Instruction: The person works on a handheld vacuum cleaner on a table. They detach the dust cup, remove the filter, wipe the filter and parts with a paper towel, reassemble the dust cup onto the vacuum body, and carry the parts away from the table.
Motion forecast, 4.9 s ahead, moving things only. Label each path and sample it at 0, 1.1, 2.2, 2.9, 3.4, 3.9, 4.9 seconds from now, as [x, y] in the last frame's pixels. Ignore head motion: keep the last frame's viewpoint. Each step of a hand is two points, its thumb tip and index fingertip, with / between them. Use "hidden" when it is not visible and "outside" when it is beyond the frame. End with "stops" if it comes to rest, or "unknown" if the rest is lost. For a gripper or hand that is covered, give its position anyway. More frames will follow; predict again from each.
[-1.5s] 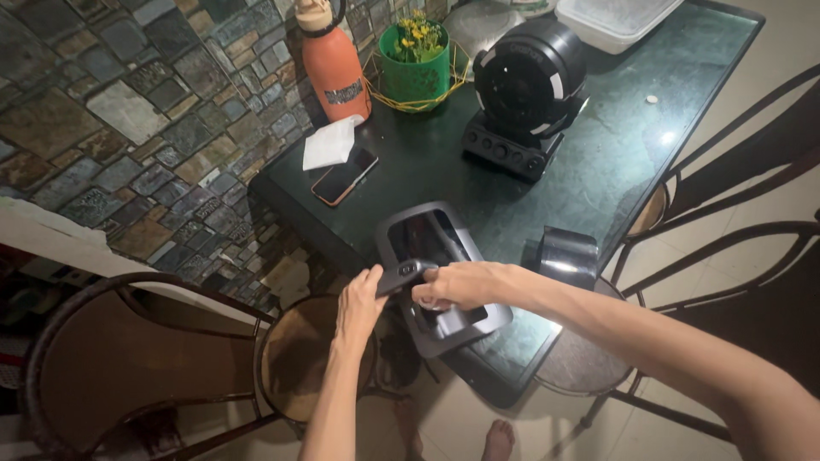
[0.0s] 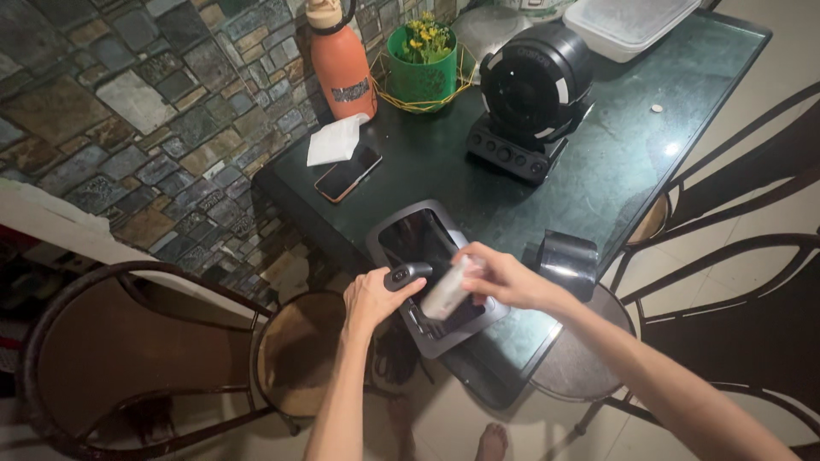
gray handheld vacuum body: [429, 274] [422, 304] [338, 287] [335, 320] [329, 310] [319, 296] [349, 281]
white cleaning brush: [450, 288] [429, 324] [354, 341] [399, 358] [436, 373] [341, 351] [369, 341]
left hand: [423, 283]/[396, 287] [406, 340]/[392, 354] [316, 341]/[313, 363] [301, 331]/[301, 350] [307, 339]/[306, 358] [310, 369]/[318, 372] [313, 341]/[305, 352]
right hand: [463, 287]/[455, 268] [447, 354]/[443, 324] [356, 392]/[345, 377] [401, 385]/[420, 383] [432, 407]/[465, 399] [340, 396]/[328, 369] [384, 399]/[382, 365]

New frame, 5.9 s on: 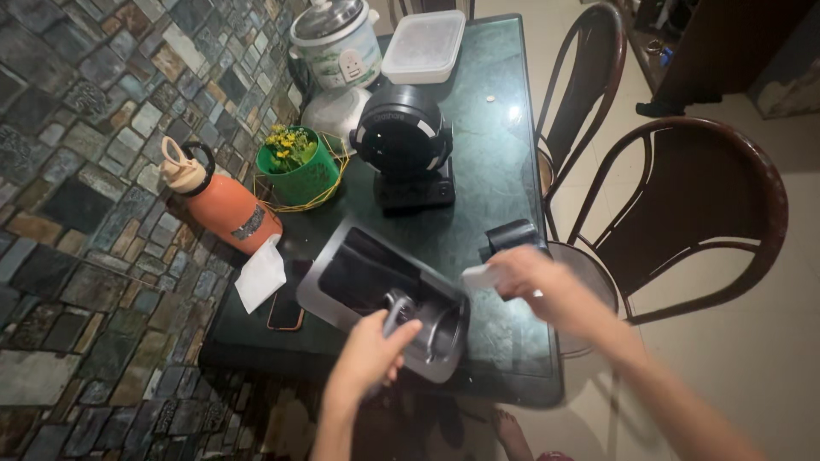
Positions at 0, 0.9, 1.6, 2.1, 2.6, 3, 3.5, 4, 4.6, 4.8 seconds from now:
white cleaning brush: [487, 275] [534, 309] [543, 352] [571, 330] [578, 311] [536, 281] [494, 268] [516, 246] stops
dark translucent dust cup: [515, 241] [515, 241] [515, 241] [515, 241] [507, 237] [486, 277] [490, 294] [501, 295] [523, 295] [520, 291]
left hand: [417, 325]/[406, 336] [379, 309]/[379, 327] [370, 328]/[358, 326] [544, 264]/[510, 251] [555, 229]/[503, 209] [528, 262]/[482, 222] [530, 287]/[483, 243] [536, 283]/[494, 245] [570, 335]/[547, 238] [568, 313]/[550, 232]
right hand: [518, 269]/[497, 267] [566, 316]/[561, 314] [573, 367]/[564, 357] [591, 346]/[584, 334] [594, 325]/[579, 312] [540, 294]/[533, 272] [525, 310]/[522, 272] [549, 270]/[532, 240] [563, 243]/[537, 281] [558, 240]/[534, 295]

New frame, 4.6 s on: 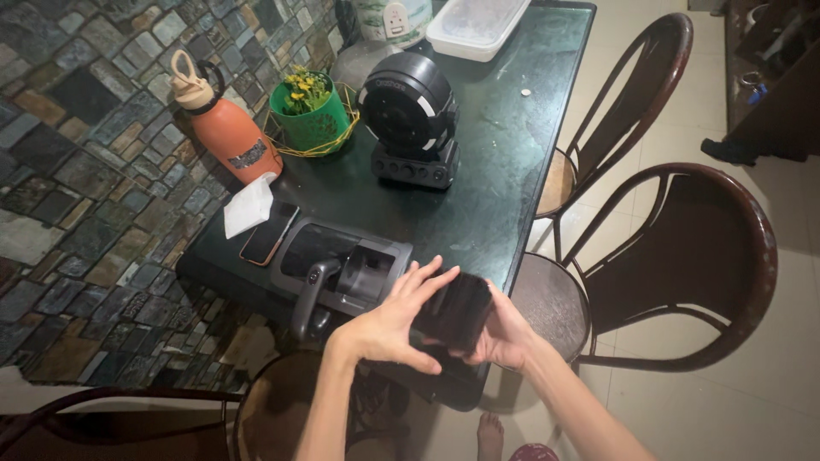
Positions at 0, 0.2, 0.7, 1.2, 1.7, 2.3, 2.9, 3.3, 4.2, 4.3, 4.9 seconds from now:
dark translucent dust cup: [452, 311] [449, 307] [448, 304] [434, 317] [414, 309] [420, 309] [399, 303] [407, 309] [401, 329] [399, 328] [388, 300]
white pleated filter: hidden hidden [450, 305] [439, 309] [429, 301] [445, 300] [451, 288] [469, 290] [491, 282] [483, 285] [415, 351]
left hand: [435, 370]/[452, 270] [434, 350]/[455, 265] [432, 309]/[427, 283] [402, 307]/[429, 305] [391, 300]/[403, 290] [410, 294]/[413, 276] [395, 288]/[397, 275] [389, 292]/[403, 285] [365, 307]/[418, 298] [364, 305]/[412, 301] [358, 296]/[379, 292]
right hand: [487, 277]/[446, 306] [479, 273]/[433, 319] [477, 294]/[458, 277] [451, 301]/[445, 300] [442, 314]/[432, 302] [447, 306]/[444, 294] [475, 288]/[471, 289] [491, 291]/[479, 289] [515, 283]/[503, 285] [507, 287]/[495, 291] [435, 349]/[432, 352]

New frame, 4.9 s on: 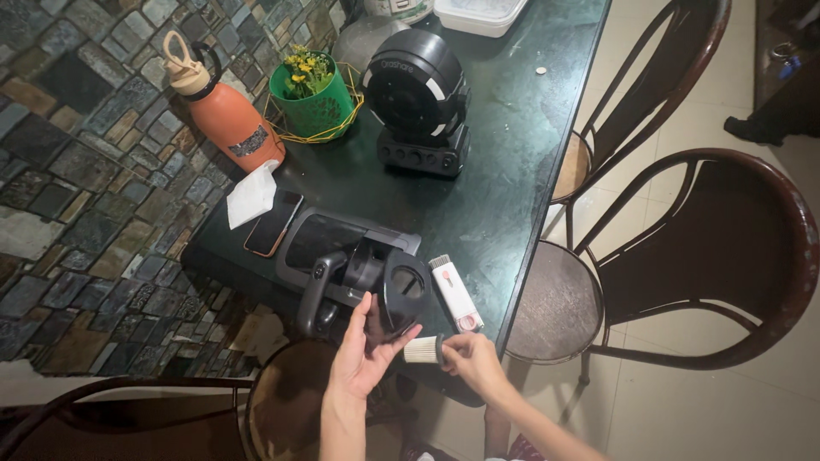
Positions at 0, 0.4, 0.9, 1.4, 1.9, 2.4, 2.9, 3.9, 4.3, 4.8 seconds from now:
dark translucent dust cup: [396, 297] [391, 307] [393, 311] [391, 313] [359, 322] [357, 329] [362, 333] [367, 332] [385, 328] [406, 322]
white pleated filter: [424, 350] [433, 337] [430, 323] [429, 315] [418, 316] [421, 314] [426, 312] [421, 310] [420, 315] hidden
left hand: [365, 298]/[386, 293] [365, 311]/[397, 303] [369, 316]/[402, 305] [366, 320]/[400, 308] [333, 329]/[363, 314] [330, 334]/[361, 321] [334, 335]/[364, 324] [341, 336]/[372, 323] [357, 329]/[390, 320] [355, 317]/[398, 308]
right hand: [444, 348]/[441, 350] [444, 335]/[442, 337] [437, 324]/[436, 325] [439, 319]/[434, 325] [434, 320]/[431, 324] [435, 322]/[434, 320] [433, 328]/[433, 329] [437, 327]/[439, 321] [434, 319]/[430, 290] [431, 312]/[423, 294]

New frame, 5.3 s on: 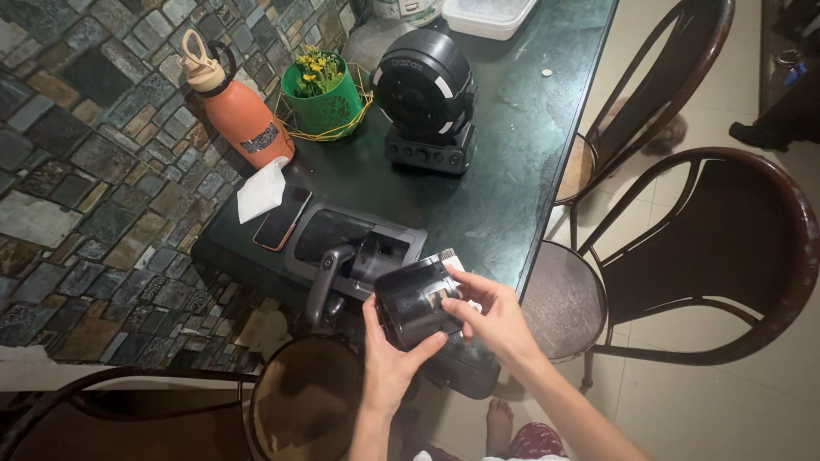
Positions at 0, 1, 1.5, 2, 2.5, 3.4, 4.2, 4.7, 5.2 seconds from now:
dark translucent dust cup: [418, 301] [410, 311] [420, 317] [428, 305] [408, 308] [383, 312] [394, 306] stops
left hand: [443, 336]/[397, 287] [410, 349]/[404, 301] [374, 321]/[410, 318] [407, 328]/[374, 265] [420, 348]/[356, 249] [389, 359]/[329, 255] [414, 358]/[335, 245] [418, 353]/[337, 240] [399, 350]/[336, 238]
right hand: [447, 304]/[444, 270] [446, 305]/[440, 270] [444, 294]/[440, 254] [478, 277]/[413, 300] [455, 288]/[462, 274] [431, 361]/[418, 338] [423, 362]/[441, 346] [428, 352]/[445, 333] [451, 315]/[445, 305]

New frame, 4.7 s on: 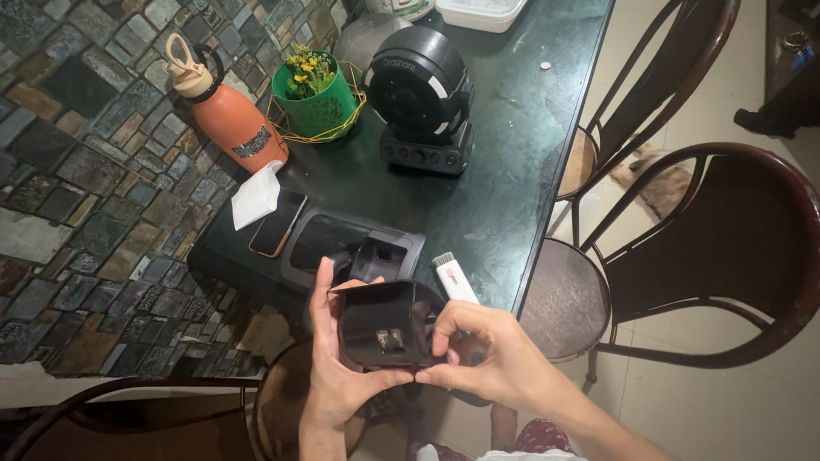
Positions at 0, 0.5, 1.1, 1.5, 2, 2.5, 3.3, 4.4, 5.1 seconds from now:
dark translucent dust cup: [389, 325] [385, 325] [393, 342] [392, 337] [400, 328] [408, 323] stops
left hand: [413, 380]/[328, 261] [393, 380]/[327, 258] [377, 398]/[335, 278] [396, 391]/[331, 288] [434, 363]/[353, 298] [427, 355]/[375, 300] [406, 353]/[386, 287] [405, 359]/[383, 302] [407, 355]/[375, 301]
right hand: [424, 377]/[442, 357] [448, 338]/[441, 329] [460, 335]/[437, 322] [470, 324]/[442, 312] [454, 334]/[449, 310] [460, 318]/[453, 282] [437, 307]/[412, 277] [430, 316]/[406, 292] [431, 304]/[412, 277]

